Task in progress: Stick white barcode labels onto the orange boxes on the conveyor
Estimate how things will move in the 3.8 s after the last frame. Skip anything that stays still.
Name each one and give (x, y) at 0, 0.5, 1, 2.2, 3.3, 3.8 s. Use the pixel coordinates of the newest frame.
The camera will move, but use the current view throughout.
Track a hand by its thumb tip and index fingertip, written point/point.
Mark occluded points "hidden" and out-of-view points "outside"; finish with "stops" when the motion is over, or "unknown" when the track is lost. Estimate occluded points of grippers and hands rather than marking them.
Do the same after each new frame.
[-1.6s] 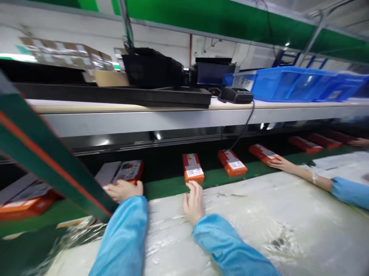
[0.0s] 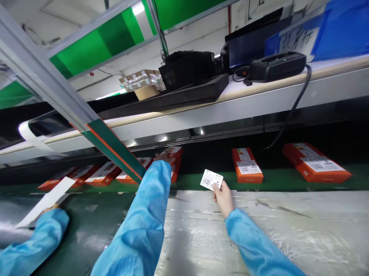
orange box: hidden hidden hidden (189, 161) (200, 162) (216, 159)
white barcode label: (212, 180) (211, 180) (211, 181) (211, 180) (234, 173) (255, 166)
right hand: (213, 184)/(214, 183) (213, 185)/(214, 183) (213, 184)/(213, 184) (213, 186)/(214, 184) (235, 179)/(237, 182) (256, 171)/(257, 173)

